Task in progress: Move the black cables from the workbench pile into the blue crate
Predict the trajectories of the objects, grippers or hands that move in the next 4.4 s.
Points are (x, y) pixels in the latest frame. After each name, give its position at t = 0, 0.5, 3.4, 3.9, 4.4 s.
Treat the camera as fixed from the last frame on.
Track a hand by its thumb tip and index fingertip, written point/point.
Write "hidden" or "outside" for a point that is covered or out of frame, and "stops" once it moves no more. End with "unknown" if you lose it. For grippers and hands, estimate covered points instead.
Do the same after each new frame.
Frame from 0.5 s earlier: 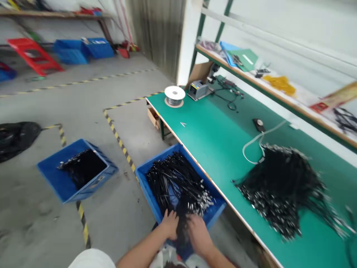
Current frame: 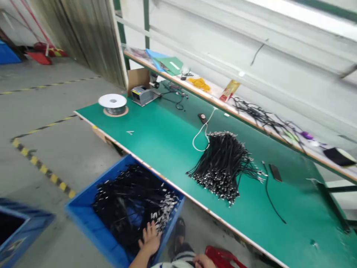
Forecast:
left hand: (159, 232)/(156, 221) (160, 214)/(158, 210) (225, 163)/(219, 155) (227, 162)/(223, 154) (232, 189)/(230, 185)
right hand: (197, 266)/(191, 263) (244, 230)/(236, 221) unknown

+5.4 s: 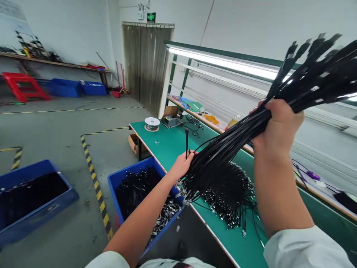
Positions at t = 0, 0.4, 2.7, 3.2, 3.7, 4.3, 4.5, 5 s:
thick bundle of black cables: (245, 130) (188, 138) (159, 163) (147, 191) (144, 190) (145, 196) (142, 201) (142, 200)
left hand: (193, 153)/(195, 154) (154, 125)/(162, 129) (146, 161)/(141, 161) (148, 180)/(146, 181) (144, 179)/(142, 180) (144, 183)/(142, 184) (140, 192)/(137, 193) (137, 198)/(135, 200)
right hand: (266, 105)/(273, 103) (193, 118)/(198, 118) unknown

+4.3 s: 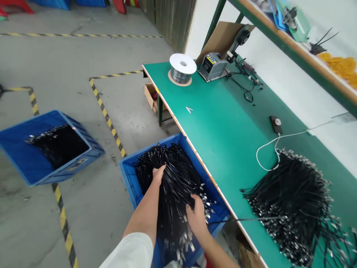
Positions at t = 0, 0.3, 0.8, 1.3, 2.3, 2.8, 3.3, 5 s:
thick bundle of black cables: (174, 199) (169, 198) (168, 191) (170, 185) stops
single black cable: (247, 219) (247, 219) (247, 219) (247, 219) (247, 219) (247, 219) (248, 211) outside
left hand: (168, 163)/(164, 162) (163, 171)/(159, 171) (159, 174)/(157, 175) (175, 198)/(171, 188) (185, 248)/(179, 221) (181, 250)/(181, 217) (243, 227)/(238, 218) outside
right hand: (189, 204)/(190, 195) (172, 182)/(172, 172) (178, 177)/(174, 169) (177, 189)/(176, 176) unknown

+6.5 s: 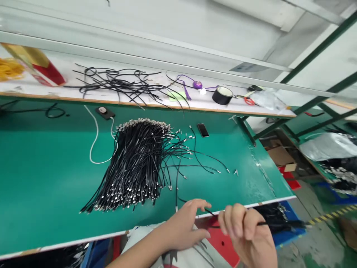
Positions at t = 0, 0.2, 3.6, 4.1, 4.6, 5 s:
thin bunch of black cables: (223, 222) (225, 208) (222, 163) (215, 165) (210, 167) (236, 161)
left hand: (208, 233)/(208, 213) (203, 218)/(200, 224) (162, 212)/(165, 212) (140, 250)/(147, 246) unknown
right hand: (257, 227)/(249, 242) (266, 188)/(263, 197) (212, 139)/(211, 143) unknown

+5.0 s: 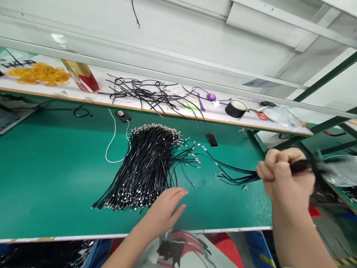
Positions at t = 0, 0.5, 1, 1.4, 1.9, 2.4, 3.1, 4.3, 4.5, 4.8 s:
thin bunch of black cables: (254, 176) (228, 203) (200, 163) (199, 160) (204, 159) (211, 156) (235, 188) (218, 193) (184, 200) (176, 196)
small bunch of black cables: (185, 155) (185, 155) (185, 155) (182, 160) (184, 161) (188, 161) (197, 163) (149, 168) (157, 170) (158, 175)
left hand: (184, 206)/(189, 193) (203, 210)/(208, 205) (175, 210)/(180, 201) (151, 231)/(155, 224) unknown
right hand: (274, 157)/(278, 169) (295, 185)/(269, 205) (181, 167)/(179, 157) (181, 163)/(180, 162) unknown

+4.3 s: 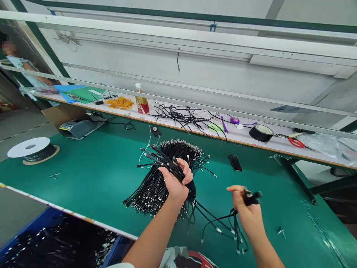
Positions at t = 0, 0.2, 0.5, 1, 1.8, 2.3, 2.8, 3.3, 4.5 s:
thin bunch of black cables: (240, 208) (206, 204) (199, 198) (201, 205) (208, 218) (211, 216) (207, 204) (215, 194) (216, 193)
small bunch of black cables: (178, 171) (186, 175) (185, 180) (186, 179) (189, 182) (195, 184) (192, 186) (188, 188) (186, 193)
left hand: (158, 167)/(183, 166) (167, 172)/(192, 170) (172, 182)/(196, 179) (178, 182)/(197, 181) unknown
right hand: (233, 190)/(227, 191) (198, 191)/(193, 185) (195, 190)/(190, 190) (191, 192)/(190, 184) (197, 202)/(208, 193) (201, 200)/(202, 195) (199, 195)/(197, 194) (206, 187)/(202, 191) (213, 182)/(210, 185)

